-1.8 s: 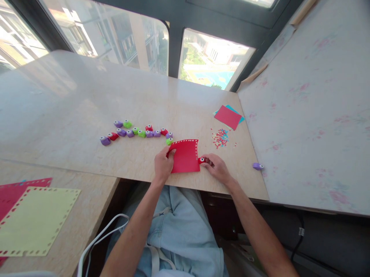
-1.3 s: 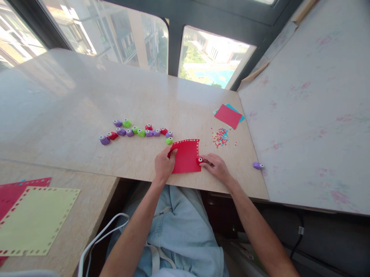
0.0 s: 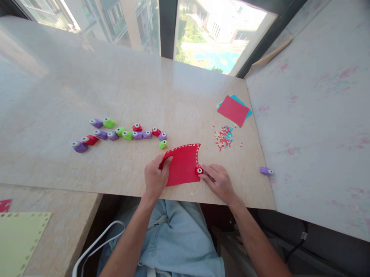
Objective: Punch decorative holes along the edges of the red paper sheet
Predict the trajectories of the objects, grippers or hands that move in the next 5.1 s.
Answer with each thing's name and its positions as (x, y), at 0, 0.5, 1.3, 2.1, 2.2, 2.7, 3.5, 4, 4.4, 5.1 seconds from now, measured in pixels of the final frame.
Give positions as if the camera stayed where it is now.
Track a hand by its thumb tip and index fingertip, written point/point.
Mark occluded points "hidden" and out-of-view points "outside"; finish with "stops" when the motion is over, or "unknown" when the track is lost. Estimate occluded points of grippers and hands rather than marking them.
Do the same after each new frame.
red paper sheet with punched edges: (183, 165) (183, 165) (182, 166) (181, 169) (181, 169) (178, 171) (178, 172) (183, 199) (183, 199) (175, 179)
red craft punch: (199, 172) (200, 171) (199, 170) (198, 171) (199, 170) (200, 170) (217, 162) (200, 157) (137, 159) (137, 159)
left hand: (170, 158)/(170, 158) (170, 158)/(170, 160) (171, 160)/(170, 161) (169, 162)/(169, 164) (169, 162)/(169, 165) (165, 163)/(167, 166) (166, 165)/(168, 165) (174, 183)/(175, 186) (173, 183)/(174, 187) (160, 171)/(164, 168)
right hand: (201, 175)/(198, 166) (203, 175)/(205, 168) (200, 170)/(212, 177) (200, 170)/(209, 177) (204, 167)/(209, 176) (200, 171)/(200, 164) (217, 159)/(215, 156) (194, 153)/(195, 151) (179, 158)/(177, 154) (202, 165)/(199, 163)

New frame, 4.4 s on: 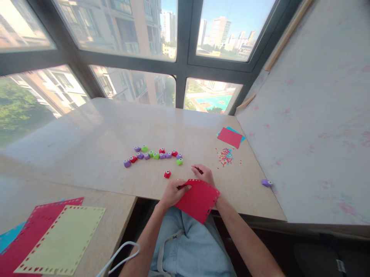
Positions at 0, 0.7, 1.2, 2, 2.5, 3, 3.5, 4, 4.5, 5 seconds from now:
red paper sheet with punched edges: (198, 199) (191, 186) (189, 184) (189, 184) (195, 173) (194, 168) stops
purple craft punch: (267, 183) (267, 183) (255, 182) (236, 181) (218, 176) (214, 174) (211, 174) stops
left hand: (190, 186)/(190, 191) (179, 178)/(182, 178) (181, 177)/(179, 179) (182, 176)/(179, 178) (186, 167)/(185, 169) (185, 162)/(186, 163) stops
right hand: (193, 169)/(190, 168) (210, 174)/(207, 174) (264, 180)/(261, 178) (237, 182)/(234, 178) (218, 178)/(214, 173) (217, 177)/(212, 170) (214, 177)/(209, 171) stops

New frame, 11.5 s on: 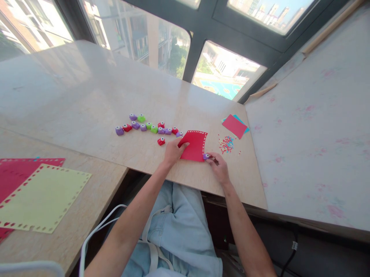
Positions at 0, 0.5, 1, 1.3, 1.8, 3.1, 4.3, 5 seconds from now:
right hand: (208, 159)/(207, 154) (206, 161)/(205, 155) (207, 163)/(205, 157) (207, 163)/(205, 157) (207, 160)/(205, 154) (208, 161)/(206, 157) (206, 157)/(210, 167) (205, 157)/(211, 167)

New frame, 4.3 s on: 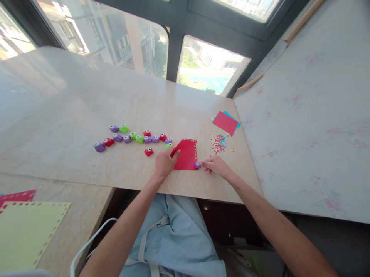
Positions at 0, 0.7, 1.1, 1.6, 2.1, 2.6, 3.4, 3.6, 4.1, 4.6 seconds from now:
right hand: (198, 162)/(205, 171) (198, 162)/(205, 171) (199, 161)/(206, 171) (197, 163)/(206, 171) (197, 163)/(206, 172) (197, 163)/(204, 172) (203, 160)/(204, 167) (196, 167)/(197, 160) stops

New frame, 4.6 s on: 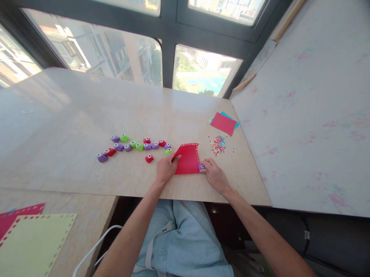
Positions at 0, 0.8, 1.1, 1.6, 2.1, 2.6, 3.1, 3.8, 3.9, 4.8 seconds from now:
red paper sheet with punched edges: (187, 159) (186, 157) (187, 158) (188, 160) (198, 163) stops
purple craft punch: (202, 168) (225, 169) (228, 169) (229, 168) (227, 168) (227, 170) (226, 172) stops
left hand: (179, 156)/(178, 158) (177, 155)/(178, 156) (179, 155)/(178, 157) (178, 155)/(175, 152) (175, 158)/(173, 153) (192, 171)/(196, 166) (212, 179)/(213, 177) (213, 177)/(210, 177) (214, 178)/(210, 178) (211, 175)/(210, 178)
right hand: (202, 168)/(199, 165) (226, 169)/(223, 167) (232, 168)/(225, 166) (233, 167)/(228, 165) (230, 169)/(226, 165) (228, 171)/(224, 166) (227, 171)/(223, 168) (226, 171)/(221, 169) stops

